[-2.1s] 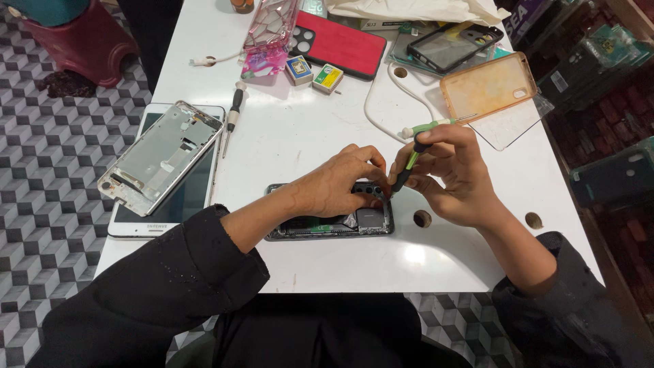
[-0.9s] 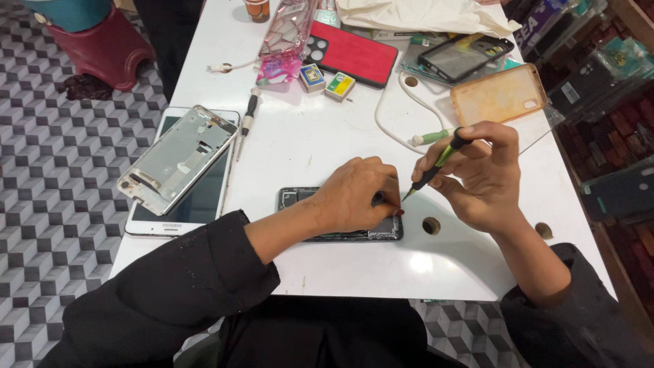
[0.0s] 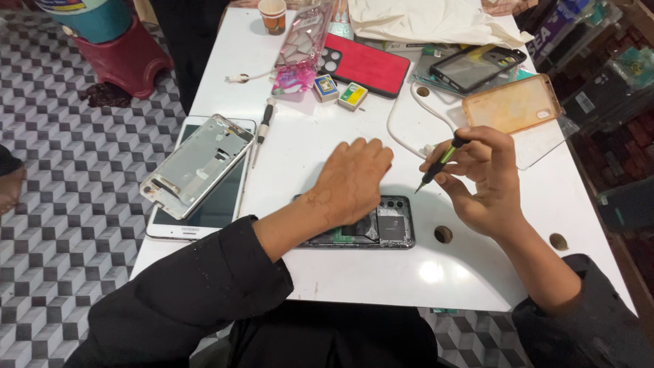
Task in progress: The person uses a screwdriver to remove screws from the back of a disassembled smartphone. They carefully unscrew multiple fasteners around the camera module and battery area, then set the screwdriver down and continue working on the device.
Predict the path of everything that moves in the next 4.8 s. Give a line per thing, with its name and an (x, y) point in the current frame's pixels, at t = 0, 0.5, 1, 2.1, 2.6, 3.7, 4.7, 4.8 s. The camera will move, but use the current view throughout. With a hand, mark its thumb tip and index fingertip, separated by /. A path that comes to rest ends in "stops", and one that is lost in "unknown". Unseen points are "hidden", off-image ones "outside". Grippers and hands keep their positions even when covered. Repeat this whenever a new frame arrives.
black and green screwdriver: (441, 162) (435, 161) (433, 149) (459, 151) (459, 145) (433, 157) (446, 181) (443, 181)
left hand: (380, 175)/(384, 170) (351, 157)/(342, 155) (354, 154)/(341, 151) (320, 112)/(312, 112) (338, 122)/(323, 124) (380, 261)/(377, 198) (375, 255)/(381, 194) (375, 256)/(382, 195)
right hand: (439, 176)/(462, 135) (434, 174)/(448, 137) (421, 182)/(447, 117) (434, 169)/(482, 127) (425, 173)/(491, 119) (410, 183)/(455, 132) (414, 193)/(471, 171) (414, 196)/(466, 174)

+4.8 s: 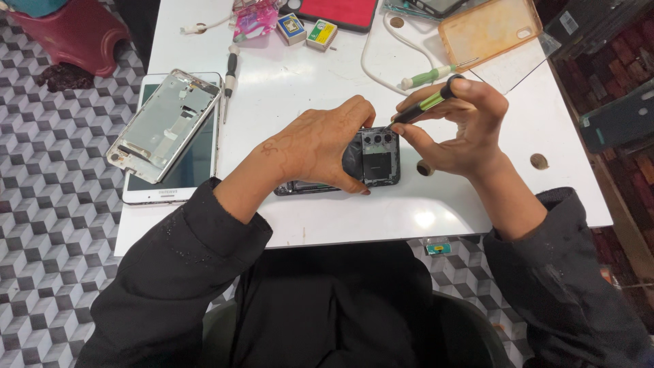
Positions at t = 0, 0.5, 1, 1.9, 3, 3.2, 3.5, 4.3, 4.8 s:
black and green screwdriver: (426, 104) (424, 104) (420, 107) (406, 98) stops
right hand: (397, 127)/(450, 90) (396, 129)/(447, 88) (395, 134)/(440, 94) (396, 113)/(432, 73) (403, 108)/(426, 57) (399, 107)/(431, 54) (396, 112)/(423, 60) (393, 116)/(419, 65) (391, 115)/(417, 68)

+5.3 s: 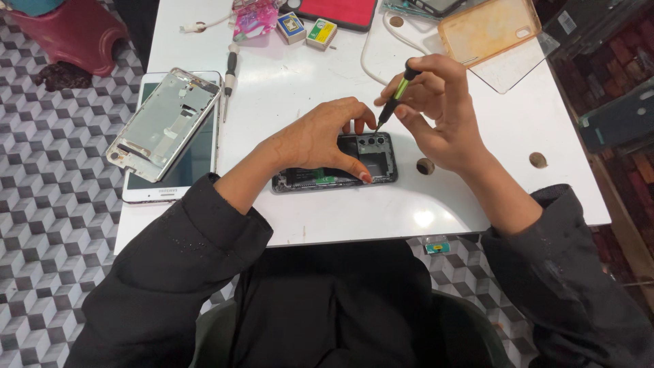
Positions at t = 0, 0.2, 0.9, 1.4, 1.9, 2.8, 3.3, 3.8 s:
black and green screwdriver: (396, 94) (400, 91) (413, 84) (409, 86) (413, 88) (401, 97) (407, 94) (410, 91)
left hand: (367, 184)/(371, 129) (370, 180)/(372, 129) (362, 129)/(371, 128) (362, 131)/(371, 128) (362, 130)/(372, 128) (362, 135)/(373, 130) (381, 169)/(374, 135) (376, 187)/(376, 131)
right hand: (391, 116)/(415, 70) (391, 113)/(420, 63) (406, 103)/(437, 61) (404, 105)/(430, 61) (407, 105)/(437, 58) (392, 117)/(419, 70) (397, 114)/(424, 67) (402, 111)/(429, 64)

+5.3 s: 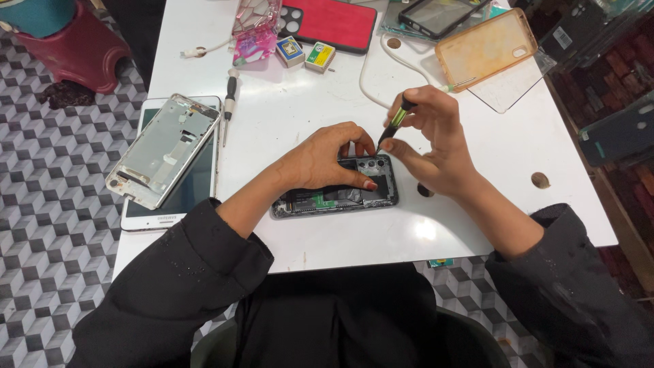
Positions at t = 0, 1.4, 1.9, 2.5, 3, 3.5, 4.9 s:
left hand: (372, 191)/(370, 157) (372, 191)/(370, 152) (370, 192)/(369, 153) (371, 193)/(346, 163) stops
right hand: (386, 144)/(411, 98) (395, 133)/(417, 94) (397, 135)/(415, 101) (383, 143)/(411, 94) (390, 134)/(415, 87) (394, 133)/(419, 86) (400, 123)/(426, 84)

